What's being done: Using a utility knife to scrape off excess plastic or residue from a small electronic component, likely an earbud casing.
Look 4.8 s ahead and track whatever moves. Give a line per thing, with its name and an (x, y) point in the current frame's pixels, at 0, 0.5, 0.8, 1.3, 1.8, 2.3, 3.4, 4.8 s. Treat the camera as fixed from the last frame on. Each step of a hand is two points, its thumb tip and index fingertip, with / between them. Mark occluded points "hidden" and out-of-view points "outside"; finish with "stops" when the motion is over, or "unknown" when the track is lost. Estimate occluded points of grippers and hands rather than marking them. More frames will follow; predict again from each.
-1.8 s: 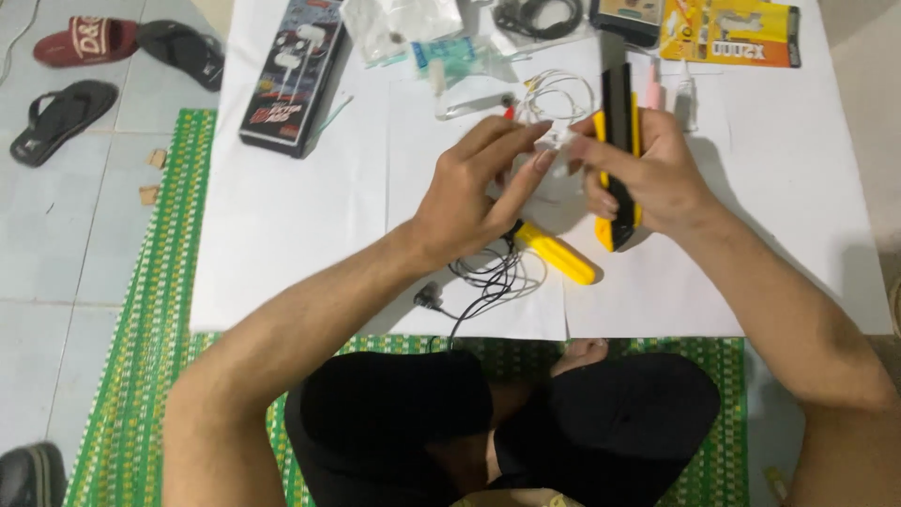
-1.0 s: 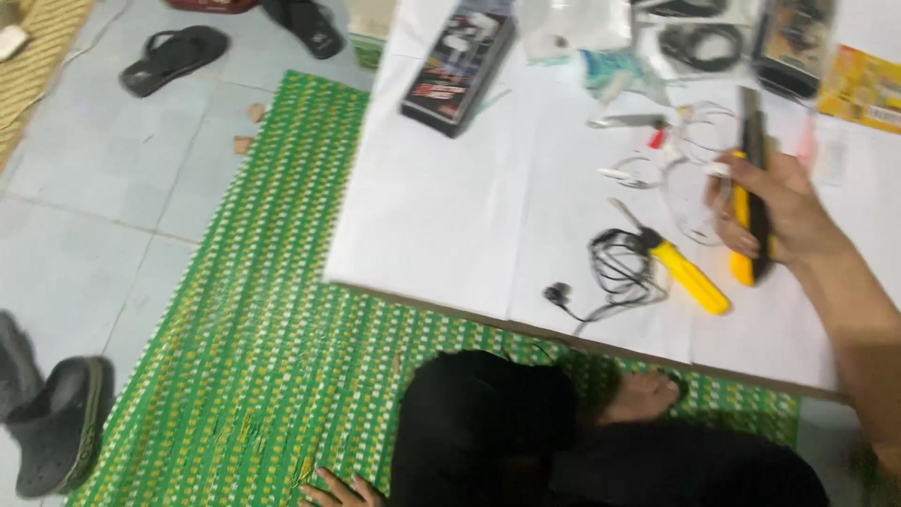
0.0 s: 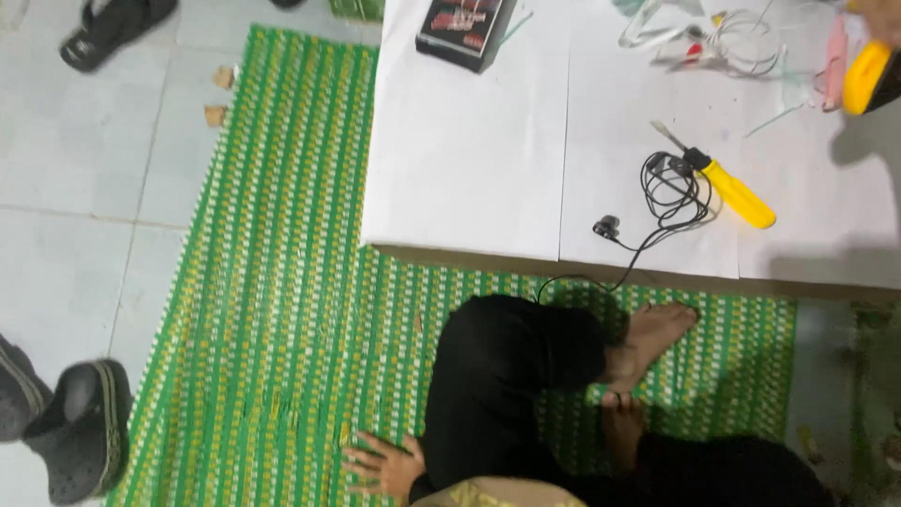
yellow and black utility knife: (873, 73) (873, 213) (897, 269) (853, 125) (839, 94) (801, 87) (805, 116) (823, 111)
white wired earphones: (746, 42) (780, 154) (804, 208) (825, 105) (796, 77) (772, 68) (775, 72) (779, 57)
right hand: (398, 442)/(351, 440) (842, 258)/(816, 246) outside (863, 103)/(854, 77) (810, 71)/(812, 77) (761, 94)/(763, 74) (784, 90)/(779, 136) (808, 91)/(808, 136)

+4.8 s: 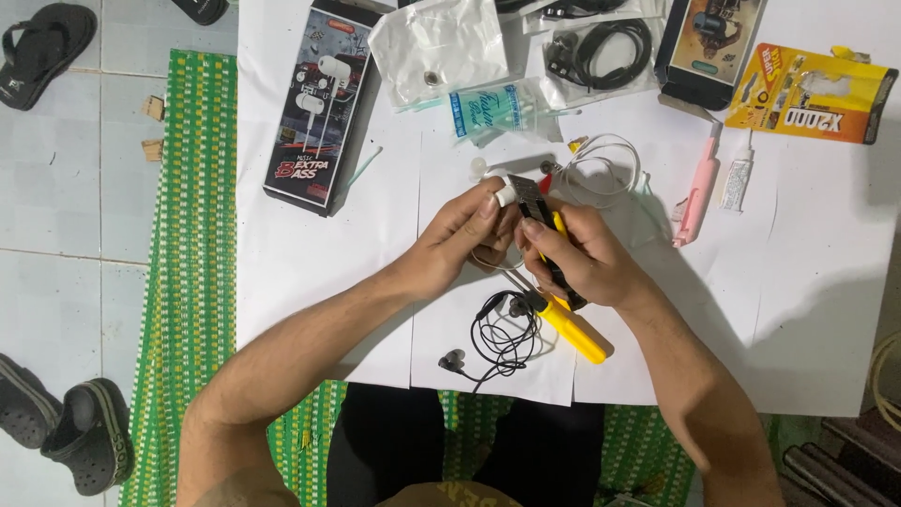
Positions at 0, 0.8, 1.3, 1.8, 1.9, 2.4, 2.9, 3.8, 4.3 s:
right hand: (533, 223)/(534, 260) (531, 219)/(535, 259) (527, 211)/(536, 258) (528, 211)/(525, 252) (528, 213)/(525, 252) (528, 204)/(525, 250) stops

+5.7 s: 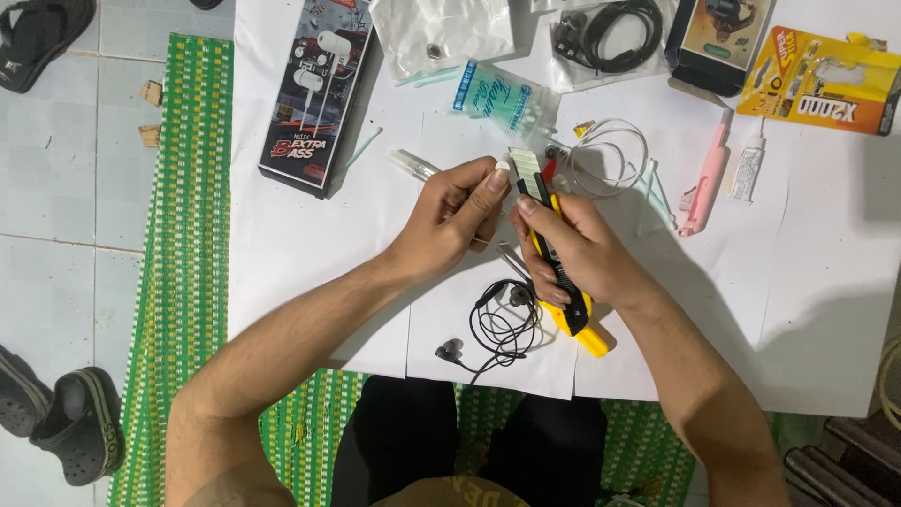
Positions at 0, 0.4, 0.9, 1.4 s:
right hand: (528, 198)/(524, 240) (532, 196)/(528, 238) (527, 199)/(525, 240) (532, 220)/(530, 259)

